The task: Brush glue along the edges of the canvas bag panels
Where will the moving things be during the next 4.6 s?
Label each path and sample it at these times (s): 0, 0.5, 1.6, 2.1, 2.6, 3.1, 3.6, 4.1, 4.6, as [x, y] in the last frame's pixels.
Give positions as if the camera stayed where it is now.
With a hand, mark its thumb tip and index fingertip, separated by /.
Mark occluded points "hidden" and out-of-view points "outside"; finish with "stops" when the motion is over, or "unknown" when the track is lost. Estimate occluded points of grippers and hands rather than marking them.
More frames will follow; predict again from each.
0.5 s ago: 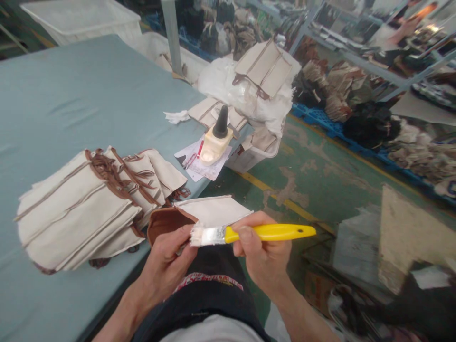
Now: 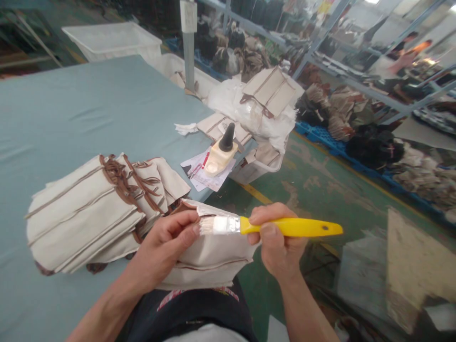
yellow-handled glue brush: [267, 227] [258, 230] [251, 226] [259, 196] [278, 266] [259, 274] [286, 249] [291, 288] [258, 224]
brown-trimmed canvas bag panel: [205, 249] [210, 254] [196, 281] [193, 249] [186, 264] [197, 241] [214, 261] [229, 289] [223, 270]
left hand: [206, 226]/[204, 234] [212, 237]/[204, 243] [193, 258]/[200, 241] [184, 265]/[198, 266] [187, 267]/[195, 264] [198, 258]/[209, 261] [203, 242]/[211, 235] [220, 265]/[226, 239] [225, 252]/[230, 228]
right hand: [260, 224]/[249, 225] [241, 222]/[236, 226] [240, 218]/[232, 213] [248, 187]/[243, 187] [252, 258]/[246, 248] [236, 268]/[233, 261] [279, 238]/[261, 242] [261, 273]/[254, 268] [247, 220]/[241, 214]

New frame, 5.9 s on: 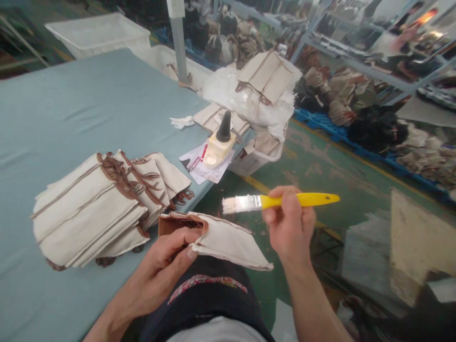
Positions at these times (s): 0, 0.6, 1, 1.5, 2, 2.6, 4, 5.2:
yellow-handled glue brush: [280, 200] [275, 229] [266, 223] [260, 235] [250, 215] [244, 201] [255, 241] [262, 254]
brown-trimmed canvas bag panel: [214, 240] [206, 237] [205, 231] [208, 223] [202, 220] [205, 226] [217, 258] [213, 234]
left hand: [198, 246]/[209, 252] [202, 246]/[216, 243] [201, 252]/[216, 252] [202, 242]/[216, 242] [200, 240]/[212, 240] [206, 244]/[220, 239] [214, 244]/[216, 235] [213, 226]/[211, 216]
right hand: [284, 189]/[266, 199] [266, 223]/[250, 230] [258, 212]/[245, 226] [245, 228]/[237, 236] [239, 200]/[238, 218] [229, 188]/[236, 209] [234, 235]/[231, 240] [242, 250]/[242, 248]

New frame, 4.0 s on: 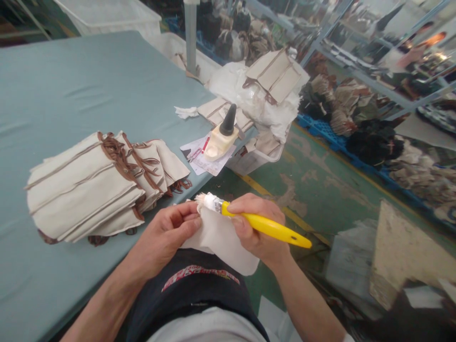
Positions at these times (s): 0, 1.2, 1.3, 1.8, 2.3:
yellow-handled glue brush: [251, 219] [256, 233] [255, 228] [273, 181] [292, 203]
brown-trimmed canvas bag panel: [212, 236] [211, 215] [213, 214] [224, 207] [216, 189]
left hand: [211, 221]/[213, 216] [211, 206]/[209, 199] [216, 206]/[213, 198] [214, 204]/[218, 203] [202, 213]/[216, 219]
right hand: [232, 214]/[228, 217] [238, 228]/[238, 227] [234, 220]/[231, 221] [270, 180]/[262, 176] [267, 193]/[259, 201]

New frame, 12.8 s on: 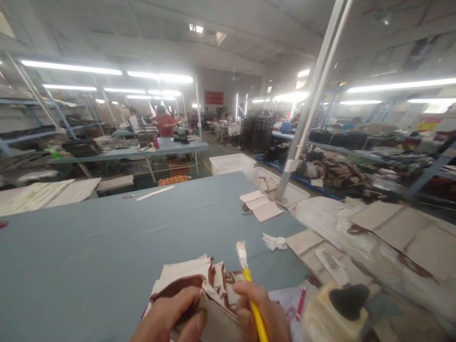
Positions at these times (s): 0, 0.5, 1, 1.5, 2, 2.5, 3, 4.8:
yellow-handled glue brush: hidden [405, 339] outside outside outside outside outside outside
brown-trimmed canvas bag panel: hidden outside [273, 337] outside outside outside outside outside

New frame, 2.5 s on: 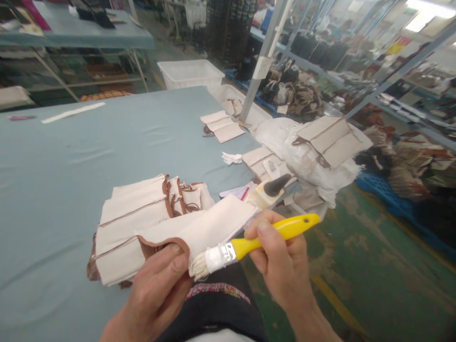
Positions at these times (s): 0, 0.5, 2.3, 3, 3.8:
yellow-handled glue brush: [256, 243] [276, 233] [278, 232] [261, 251] [285, 231]
brown-trimmed canvas bag panel: [198, 230] [198, 235] [208, 230] [209, 230] hidden
left hand: [181, 263]/[193, 282] [186, 264]/[198, 277] [205, 227]/[207, 221] [199, 223]/[198, 219] unknown
right hand: [257, 213]/[248, 241] [265, 214]/[259, 240] [254, 224]/[239, 225] [239, 248]/[233, 244] [262, 219]/[251, 224]

